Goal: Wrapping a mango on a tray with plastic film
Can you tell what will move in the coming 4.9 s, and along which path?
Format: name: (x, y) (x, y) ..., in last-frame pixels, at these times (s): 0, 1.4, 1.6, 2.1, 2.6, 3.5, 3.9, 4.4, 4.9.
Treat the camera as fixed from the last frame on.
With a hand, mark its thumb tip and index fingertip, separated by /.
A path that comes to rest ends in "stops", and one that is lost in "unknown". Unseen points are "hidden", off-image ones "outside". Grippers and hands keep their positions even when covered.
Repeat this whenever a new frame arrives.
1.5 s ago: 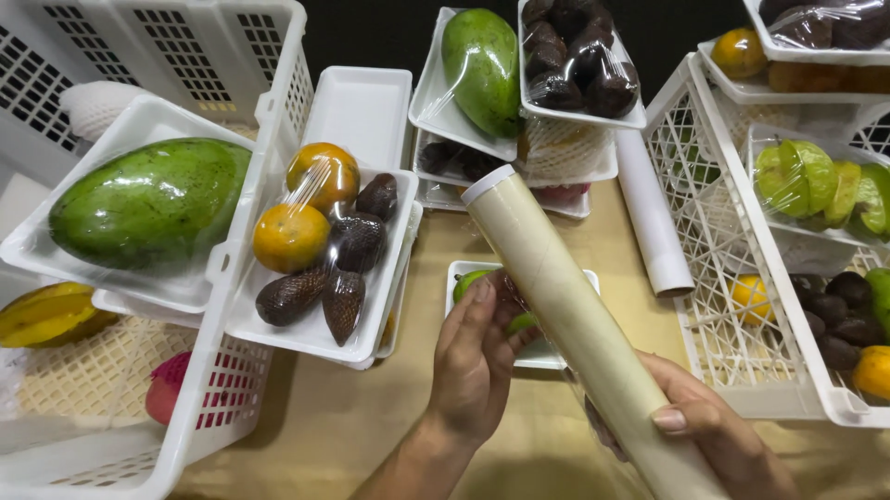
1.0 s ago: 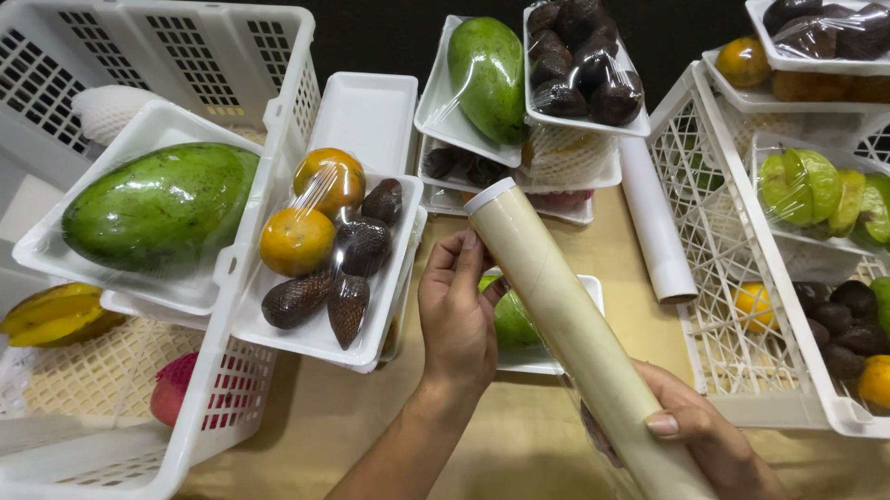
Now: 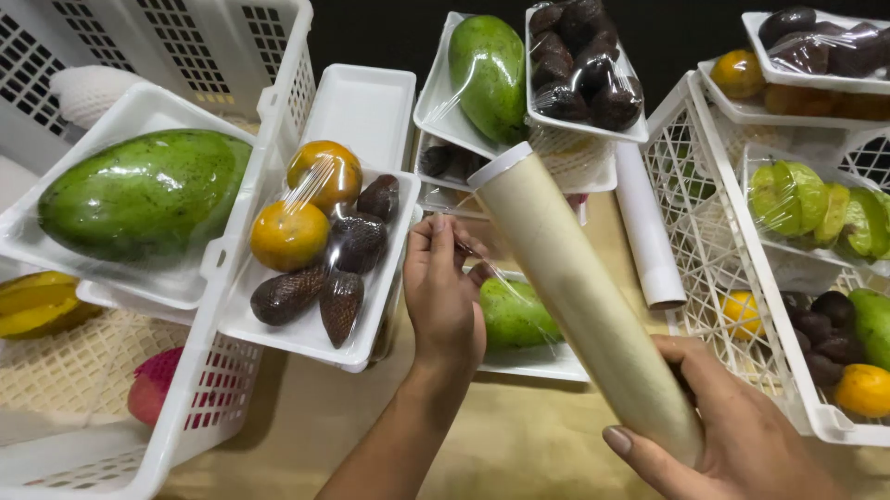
roll of plastic film: (591, 312) (608, 250) (653, 236) (706, 253) (659, 298) (738, 297) (688, 331) (665, 319) (652, 321)
left hand: (440, 222)/(453, 232) (477, 290)/(515, 330) (474, 277)/(502, 316) (471, 276)/(490, 322) (500, 297)/(510, 339) (428, 294)/(445, 333) (450, 317)/(457, 340) (458, 322)/(461, 322) (428, 295)/(440, 301)
right hand: (617, 442)/(635, 349) (622, 391)/(648, 303) (640, 362)/(654, 276) (686, 353)/(717, 292) (691, 389)/(667, 311) (740, 344)/(714, 283) (679, 351)/(656, 325) (663, 330)/(629, 291) (648, 323)/(619, 301)

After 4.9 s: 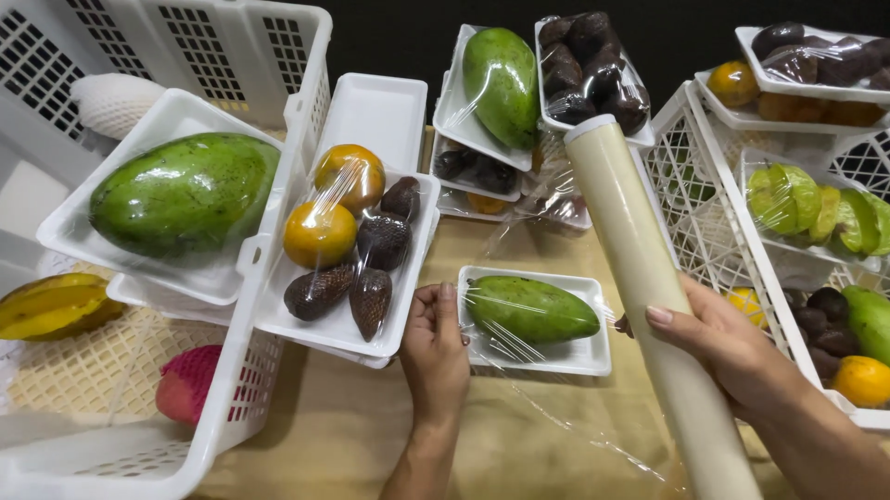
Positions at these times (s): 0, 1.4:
roll of plastic film: (661, 312) (708, 312)
left hand: (445, 291)/(456, 297) (468, 299)/(467, 308)
right hand: (658, 313)/(627, 295) (700, 358)/(720, 306)

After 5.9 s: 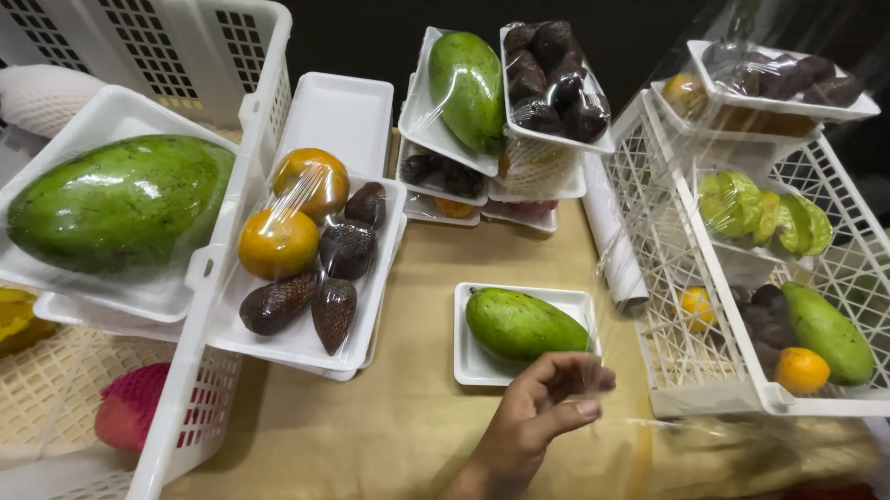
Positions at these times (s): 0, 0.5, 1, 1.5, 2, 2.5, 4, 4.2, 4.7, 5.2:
roll of plastic film: hidden hidden (832, 296) (670, 355) (655, 358) (638, 354) (628, 362) (625, 366) (640, 360) (639, 361)
white tray with a green mango: (526, 329) (526, 329) (526, 329) (526, 329) (526, 329) (526, 329) (560, 360) (562, 362) (590, 362) (586, 360)
left hand: (585, 402)/(593, 364) (560, 258)/(595, 270) (452, 278)/(461, 300) (424, 281)/(422, 302) (408, 263)/(422, 277) (424, 255)/(424, 259) (464, 318)/(465, 301) (469, 318)/(457, 307) (516, 346)/(495, 327) (503, 360)/(486, 317)

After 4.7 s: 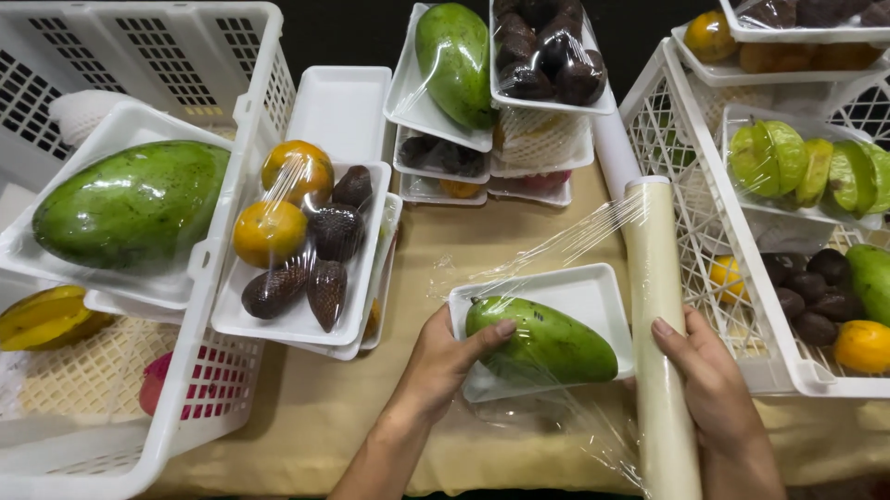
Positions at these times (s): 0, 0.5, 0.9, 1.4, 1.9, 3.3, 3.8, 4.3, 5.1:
roll of plastic film: (659, 337) (658, 339) (640, 346) (629, 342) (630, 349) (639, 352) stops
white tray with a green mango: (540, 337) (529, 350) (510, 361) (503, 366) (503, 370) (499, 381) (493, 386) (487, 381) (487, 380)
left hand: (510, 325)/(496, 307) (494, 339)/(488, 297) (465, 351)/(479, 315) (440, 355)/(470, 319) (440, 361)/(472, 318) (433, 365)/(467, 332) (431, 370)/(462, 329) (428, 364)/(460, 328) (432, 363)/(454, 321)
right hand: (657, 324)/(648, 313) (656, 343)/(657, 311) (633, 350)/(627, 304) (640, 338)/(625, 289) (605, 348)/(627, 298) (624, 353)/(612, 313) (624, 344)/(619, 344) (656, 340)/(617, 304) (647, 323)/(612, 297)

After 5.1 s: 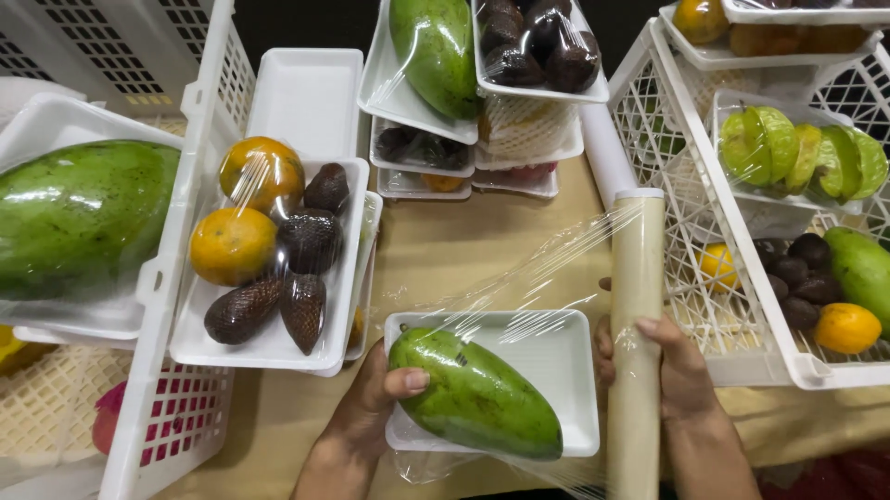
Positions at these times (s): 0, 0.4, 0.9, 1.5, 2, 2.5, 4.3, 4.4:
roll of plastic film: (636, 347) (630, 349) (633, 351) (640, 344) (656, 343) (664, 341) hidden hidden
white tray with a green mango: (483, 389) (483, 390) (463, 350) (466, 338) stops
left hand: (423, 375)/(442, 324) (425, 382)/(448, 328) (436, 323)/(391, 268) (545, 369)/(504, 309) (623, 294)/(610, 285) (624, 286)/(600, 282) (604, 256)/(599, 256) (617, 247)/(616, 245)
right hand: (643, 318)/(604, 290) (618, 315)/(601, 314) (602, 299)/(640, 265) (610, 295)/(645, 266) (642, 297)/(653, 263) (650, 306)/(665, 270) unknown

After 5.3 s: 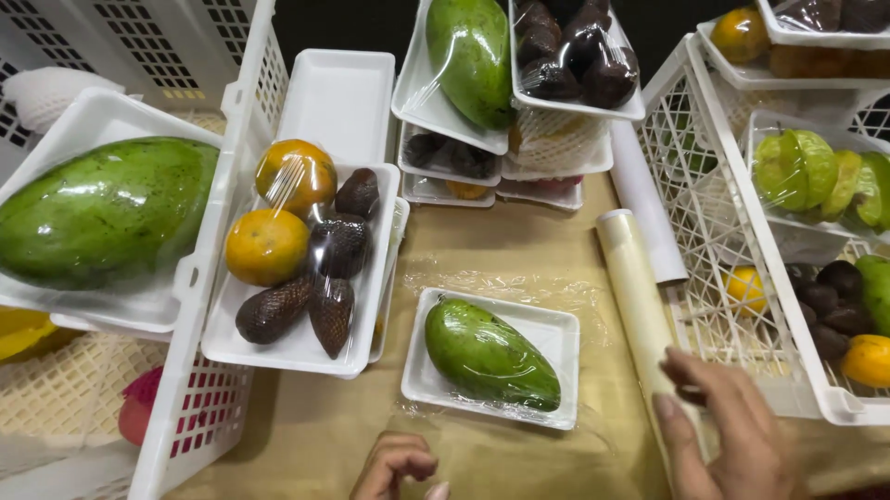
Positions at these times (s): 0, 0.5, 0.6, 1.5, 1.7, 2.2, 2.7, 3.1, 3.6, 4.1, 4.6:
white tray with a green mango: (491, 357) (491, 355) (491, 354) (502, 399) (506, 380) (499, 346) (494, 336) (500, 348) (492, 341) stops
left hand: (448, 477)/(435, 457) (441, 366)/(404, 314) (432, 360)/(405, 314) (455, 406)/(448, 359) (452, 385)/(449, 336) (449, 350)/(458, 304) (448, 343)/(449, 288) (460, 356)/(459, 299) (448, 336)/(446, 297) stops
right hand: (656, 392)/(663, 345) (581, 359)/(593, 322) (577, 359)/(588, 325) (590, 346)/(599, 312) (611, 317)/(619, 300) (608, 322)/(587, 318) (647, 328)/(647, 327) (623, 322)/(610, 305) (611, 301)/(607, 314) (607, 302)/(604, 310) (595, 300)/(594, 308)

